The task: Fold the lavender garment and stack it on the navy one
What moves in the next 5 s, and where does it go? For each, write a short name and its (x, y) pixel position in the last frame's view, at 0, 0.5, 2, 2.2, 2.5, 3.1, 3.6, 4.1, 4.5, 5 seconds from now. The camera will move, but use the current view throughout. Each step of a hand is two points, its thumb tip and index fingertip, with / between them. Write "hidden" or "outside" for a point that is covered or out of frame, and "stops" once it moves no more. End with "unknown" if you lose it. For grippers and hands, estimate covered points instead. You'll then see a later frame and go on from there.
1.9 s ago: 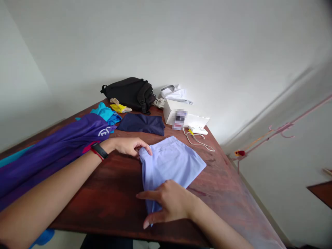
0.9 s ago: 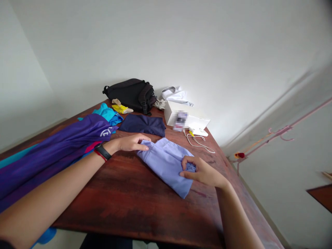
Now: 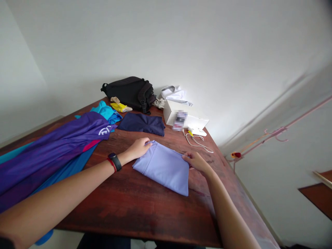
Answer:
left hand: (153, 143)/(150, 146) (157, 145)/(159, 138) (160, 158)/(161, 148) (160, 158)/(161, 148) (160, 158)/(161, 148) (160, 158)/(161, 148) (167, 166)/(167, 160) (170, 170)/(159, 169) (172, 169)/(159, 169) (174, 166)/(167, 166)
right hand: (181, 157)/(185, 161) (184, 152)/(186, 154) unknown

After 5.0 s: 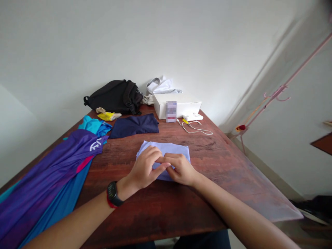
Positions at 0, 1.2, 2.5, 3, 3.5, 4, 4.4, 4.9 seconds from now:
lavender garment: (164, 154) (164, 154) (164, 154) (164, 154) (164, 154) (161, 167) (163, 171) (164, 184)
left hand: (168, 163)/(162, 165) (171, 178)/(179, 161) (157, 160)/(152, 143) (157, 160)/(153, 144) (157, 161)/(153, 144) (157, 162)/(156, 146) (157, 164)/(157, 148) (158, 175)/(164, 155)
right hand: (163, 165)/(154, 164) (156, 174)/(154, 160) (172, 188)/(165, 151) (186, 187)/(172, 150) (172, 152)/(173, 146) (173, 152)/(178, 152) (175, 155)/(175, 149) (171, 158)/(172, 162)

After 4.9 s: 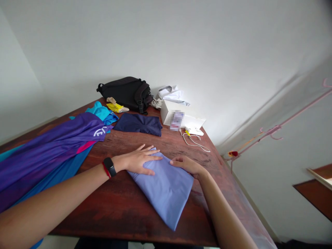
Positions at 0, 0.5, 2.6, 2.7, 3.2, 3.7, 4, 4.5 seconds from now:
lavender garment: (164, 184) (166, 189) (166, 175) (164, 172) (157, 172) (157, 173) (157, 173) (155, 160)
left hand: (154, 176)/(163, 158) (155, 179)/(165, 158) (152, 154)/(151, 152) (151, 151)/(151, 148) (147, 147)/(151, 141) (147, 156)/(154, 150) (147, 157)/(153, 149) (145, 148)/(151, 135)

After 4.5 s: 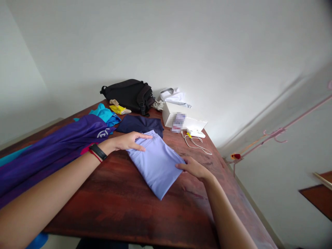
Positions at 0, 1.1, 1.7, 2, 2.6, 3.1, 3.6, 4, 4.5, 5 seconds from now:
lavender garment: (157, 162) (146, 122) (144, 126) stops
left hand: (147, 151)/(153, 137) (136, 120)/(134, 113) (133, 122)/(133, 116) (144, 120)/(148, 117) unknown
right hand: (176, 166)/(176, 167) (160, 118)/(161, 119) (158, 124)/(160, 123) (145, 121)/(146, 117) unknown

